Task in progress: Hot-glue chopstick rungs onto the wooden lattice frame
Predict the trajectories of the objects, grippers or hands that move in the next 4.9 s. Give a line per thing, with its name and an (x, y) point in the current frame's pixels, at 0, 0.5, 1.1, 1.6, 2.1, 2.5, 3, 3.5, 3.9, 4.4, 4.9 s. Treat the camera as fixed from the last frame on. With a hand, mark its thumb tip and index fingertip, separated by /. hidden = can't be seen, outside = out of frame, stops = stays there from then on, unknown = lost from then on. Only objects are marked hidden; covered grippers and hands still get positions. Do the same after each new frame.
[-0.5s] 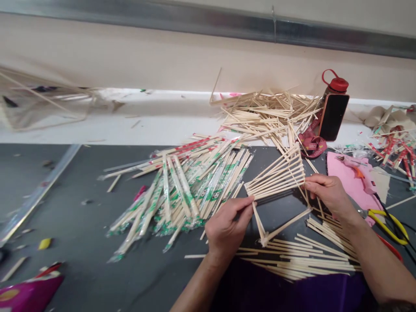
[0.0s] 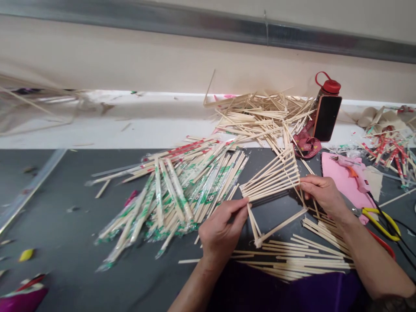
left hand: (245, 205)/(248, 201) (245, 206)/(248, 200) (245, 205)/(249, 200) (245, 205)/(248, 200) (245, 205)/(249, 199) (245, 205)/(249, 199) (245, 207)/(248, 197) (233, 208)/(239, 199) (238, 207)/(241, 196) (241, 209)/(244, 197) (238, 207)/(241, 196)
right hand: (298, 184)/(294, 186) (300, 183)/(295, 188) (299, 182)/(296, 190) (299, 182)/(296, 190) (300, 182)/(295, 190) (300, 180)/(296, 191) (309, 176)/(306, 176) (323, 173)/(330, 187) (355, 203)/(352, 198) (356, 265)/(349, 268) (325, 245)/(331, 265)

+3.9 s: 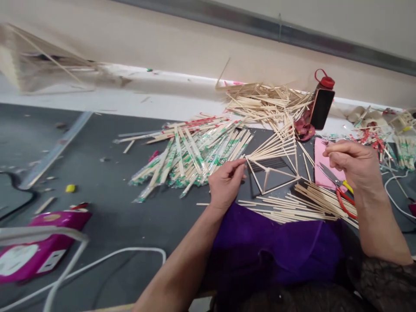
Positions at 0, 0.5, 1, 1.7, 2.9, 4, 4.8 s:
left hand: (242, 166)/(245, 161) (245, 168)/(247, 162) (242, 167)/(244, 161) (240, 168)/(242, 162) (279, 240)/(281, 226) (279, 250)/(277, 241) (278, 250)/(278, 242)
right hand: (329, 155)/(327, 152) (326, 199)/(322, 203) (308, 198)/(311, 211) (307, 207)/(305, 210) (299, 227)/(298, 230) (298, 213)/(301, 217) (296, 207)/(297, 210)

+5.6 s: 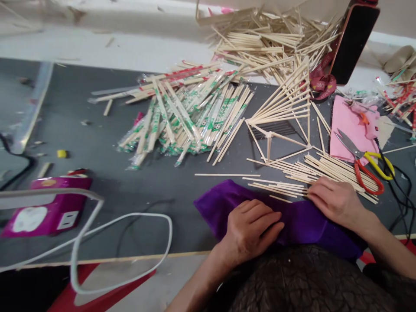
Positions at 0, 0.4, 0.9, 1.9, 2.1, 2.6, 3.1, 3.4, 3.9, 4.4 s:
single wooden chopstick: hidden hidden hidden hidden hidden hidden (274, 188) (266, 188) (259, 186) (265, 192)
left hand: (282, 222)/(282, 218) (282, 223)/(282, 218) (281, 222)/(282, 218) (281, 221)/(282, 218) (282, 222)/(282, 218) (270, 214)/(274, 213) (271, 208)/(274, 205) (270, 189)/(274, 185) (262, 183)/(264, 185) (270, 191)/(272, 192)
right hand: (310, 193)/(308, 193) (302, 199)/(298, 200) (302, 195)/(297, 197) (295, 195)/(289, 195) (297, 194)/(291, 195) (296, 194)/(297, 198) (299, 197)/(299, 202) (293, 196)/(291, 202) (293, 189)/(290, 197) (293, 198)/(291, 209)

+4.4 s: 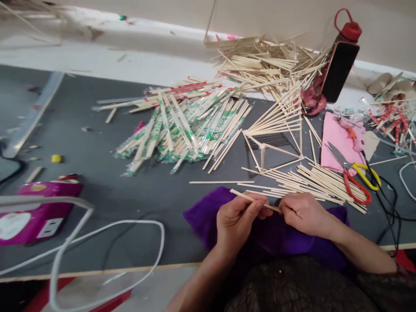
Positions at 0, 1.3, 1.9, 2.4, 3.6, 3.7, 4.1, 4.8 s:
single wooden chopstick: (257, 201) (258, 203) (278, 175) (267, 152) (273, 139) (273, 139) (273, 139) (270, 138)
left hand: (262, 200)/(264, 200) (247, 200)/(253, 193) (238, 177)/(256, 166) (231, 135)/(232, 132) (239, 143)/(240, 138) (239, 143)/(240, 138) stops
right hand: (285, 207)/(283, 219) (299, 220)/(293, 209) (313, 177)/(309, 175) (301, 143)/(298, 136) (302, 140)/(304, 137) (301, 141)/(303, 138) (300, 141)/(300, 139) (300, 139)/(294, 136)

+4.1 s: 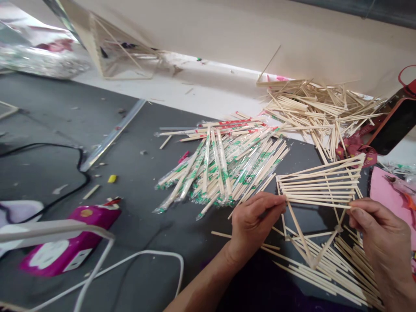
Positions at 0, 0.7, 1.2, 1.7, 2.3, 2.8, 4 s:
right hand: (351, 210)/(351, 204) (354, 211)/(348, 207) (348, 207)/(344, 205) (350, 209)/(346, 206) (354, 209)/(348, 205) (351, 206)/(348, 205) (347, 211)/(337, 208)

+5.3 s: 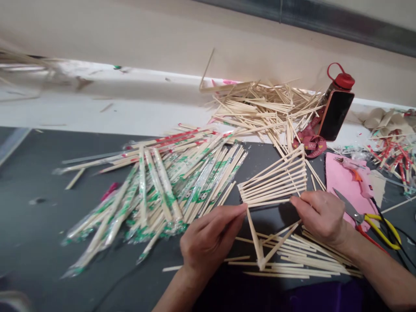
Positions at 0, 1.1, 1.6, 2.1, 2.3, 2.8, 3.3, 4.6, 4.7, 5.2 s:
wooden chopstick lattice frame: (274, 194) (274, 194) (274, 194) (274, 194) (274, 194) (274, 194) (280, 192) (291, 185) stops
single wooden chopstick: (273, 203) (273, 202) (275, 202) (273, 202) (274, 201) (280, 202) (321, 247) (292, 271) (289, 270) hidden
left hand: (242, 212)/(248, 209) (241, 212)/(245, 210) (244, 214)/(249, 214) (242, 213)/(247, 211) (243, 213)/(247, 210) (244, 215)/(248, 210) (243, 211)/(249, 208) (263, 224)/(266, 225) (261, 224)/(264, 225) (254, 229)/(256, 225)

